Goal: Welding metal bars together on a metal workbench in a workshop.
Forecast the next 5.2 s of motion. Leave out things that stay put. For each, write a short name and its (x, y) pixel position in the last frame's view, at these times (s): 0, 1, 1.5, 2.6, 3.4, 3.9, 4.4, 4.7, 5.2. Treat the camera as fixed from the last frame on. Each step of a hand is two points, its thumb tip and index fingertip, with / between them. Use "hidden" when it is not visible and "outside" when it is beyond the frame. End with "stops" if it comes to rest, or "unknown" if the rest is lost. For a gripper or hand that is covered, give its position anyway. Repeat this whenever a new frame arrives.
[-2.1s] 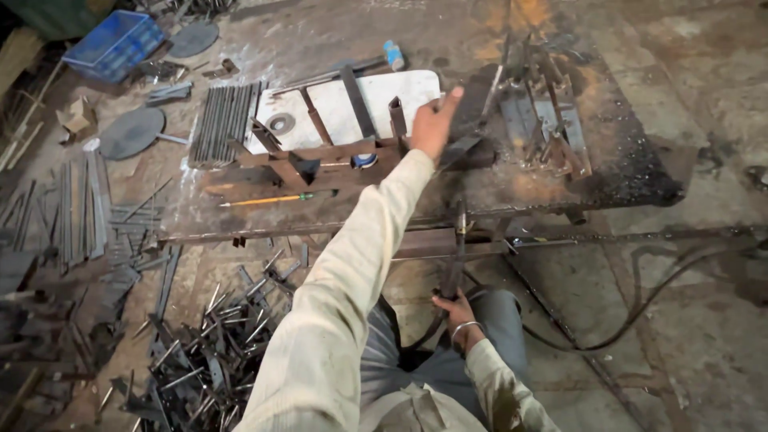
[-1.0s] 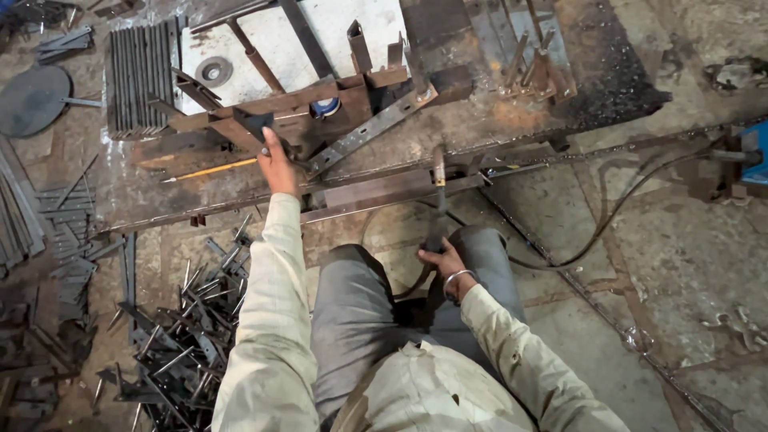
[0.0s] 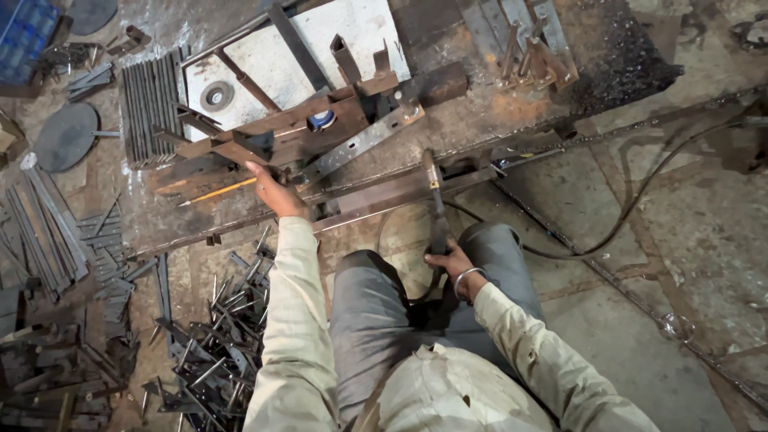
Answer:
welding torch: (438, 218) (442, 223) (440, 223) (453, 238) (453, 218) (456, 218) (456, 219) (461, 222) (456, 213)
flat steel bar with two upright pins: (358, 144) (352, 177) (347, 178) (423, 218) (374, 249) (346, 166) (364, 167) (364, 167) (366, 160)
left hand: (249, 165)/(274, 175) (236, 156)/(253, 166) (269, 174)/(241, 196) (418, 142)/(427, 179) (332, 153)/(345, 201) (402, 92)/(400, 121) (352, 122)/(346, 114) (265, 158)/(251, 157) (273, 134)/(278, 142)
right hand: (426, 258)/(428, 245) (428, 260)/(431, 245) (428, 259)/(431, 246) (437, 254)/(440, 242) (437, 254)/(439, 242) (439, 256)/(442, 244) (437, 257)/(439, 247) (439, 254)/(446, 242) (452, 238)/(445, 238)

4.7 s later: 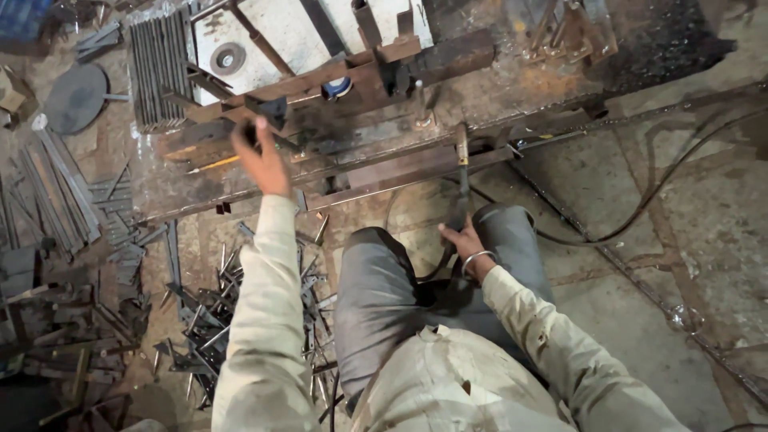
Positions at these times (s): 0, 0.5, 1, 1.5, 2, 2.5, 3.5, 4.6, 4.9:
welding torch: (463, 194) (460, 185) (466, 180) (456, 169) (447, 166) stops
left hand: (261, 121)/(246, 119) (270, 95)/(274, 104) (327, 97)/(318, 81) (322, 87)/(299, 64) (319, 82)/(290, 45) stops
right hand: (440, 226)/(447, 214) (455, 211)/(447, 210) (463, 208)/(467, 203) (456, 190)/(447, 192) (446, 190)/(445, 197) (444, 187)/(447, 188) (445, 190)/(447, 192) (446, 187)/(446, 198) (445, 186)/(443, 198)

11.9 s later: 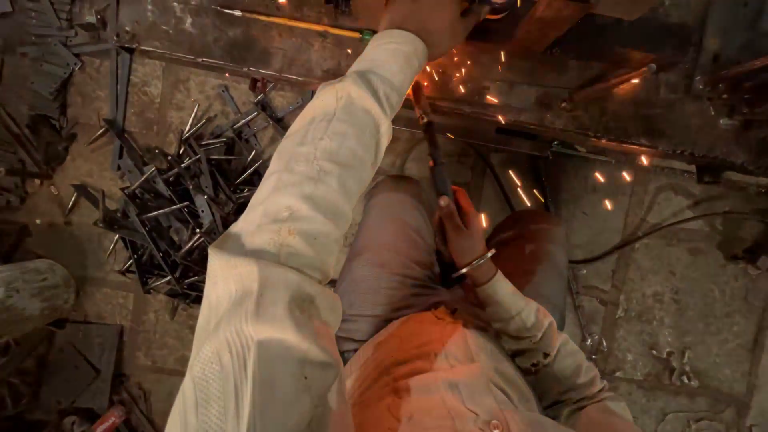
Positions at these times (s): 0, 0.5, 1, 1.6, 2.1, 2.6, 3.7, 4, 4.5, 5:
welding torch: (437, 166) (490, 188) (465, 190) (468, 188) (460, 190) (461, 189) (467, 188) (466, 189) (479, 198) (490, 181)
flat steel bar with two upright pins: (492, 98) (492, 98) (492, 98) (492, 98) (492, 104) (500, 107) (499, 103) (474, 102) (300, 223) (274, 278)
left hand: (487, 8)/outside (483, 10)/outside (471, 19)/outside (421, 8)/outside (419, 79)/(397, 92) (427, 69)/(404, 43) (431, 109)/(411, 108) (397, 52)/(389, 74) (213, 224)/(225, 225) (225, 265)/(254, 264)
right hand: (441, 197)/(437, 194) (483, 218)/(470, 223) (459, 208)/(465, 205) (463, 206)/(458, 227) (457, 215)/(455, 215) (455, 212)/(451, 223) (460, 210)/(459, 222) (462, 213)/(460, 220) (467, 202)/(467, 220) (479, 191)/(472, 200)

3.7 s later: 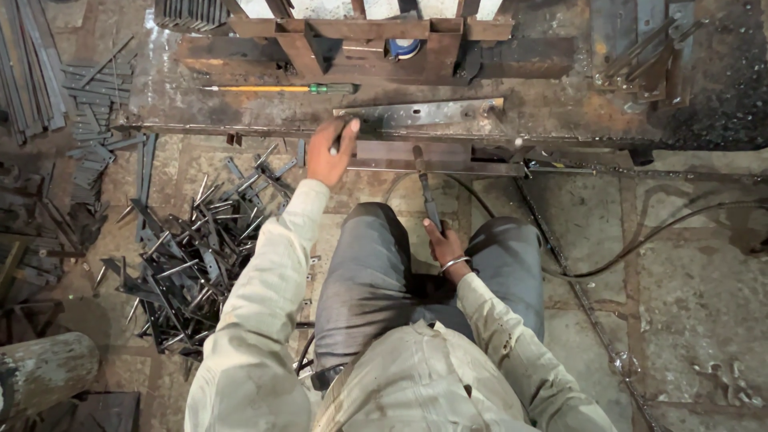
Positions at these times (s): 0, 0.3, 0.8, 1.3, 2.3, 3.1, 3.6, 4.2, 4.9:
welding torch: (430, 202) (427, 202) (444, 209) (452, 193) (440, 208) (428, 198) (417, 211) (420, 195) (419, 214)
flat steel bar with two upright pins: (418, 115) (409, 123) (281, 249) (278, 320) hidden hidden hidden hidden hidden
flat steel bar with two upright pins: hidden hidden hidden hidden hidden (599, 5) (599, 5) (599, 5) (575, 24)
left hand: (356, 125)/(346, 130) (330, 93)/(335, 114) (204, 254)/(218, 258) (232, 310)/(260, 309) (252, 176)/(248, 167) outside (492, 1)/outside outside (590, 73)/(578, 64)
right hand: (426, 222)/(430, 235) (426, 222)/(429, 232) (433, 215)/(439, 233) (442, 202)/(444, 215) (433, 223)/(440, 242) (425, 217)/(428, 225) (427, 215)/(425, 225) (409, 205)/(414, 208) (408, 208)/(414, 207)

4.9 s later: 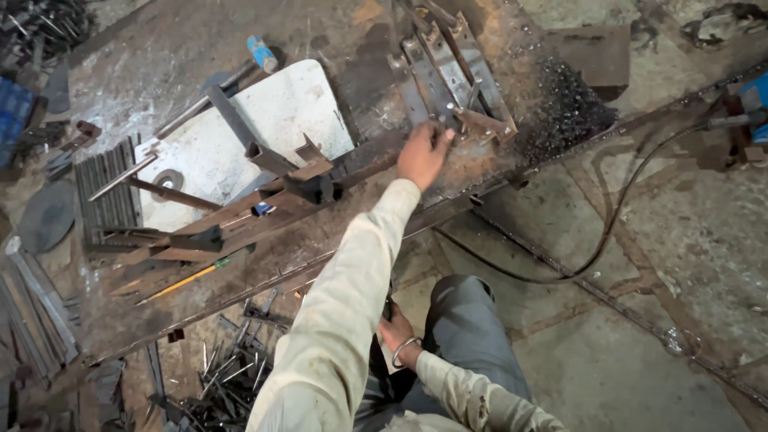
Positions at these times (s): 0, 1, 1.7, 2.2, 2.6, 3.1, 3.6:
welding torch: (389, 306) (379, 297) (409, 288) (416, 294) (417, 294) (426, 284) (439, 289)
flat steel bar with two upright pins: (414, 103) (360, 225) (303, 243) (309, 249) (314, 261) (316, 246) (295, 250)
left hand: (449, 133)/(439, 127) (284, 198)/(289, 218) (223, 249)/(226, 247) (219, 253)/(234, 253) (214, 251)/(234, 266) (219, 249)/(235, 251) (241, 214)/(221, 212)
right hand: (373, 309)/(383, 299) (380, 306)/(387, 315) (402, 299)/(405, 313) (409, 301)/(414, 311) (409, 302)/(415, 315) (419, 294)/(420, 307) (428, 313)/(421, 305)

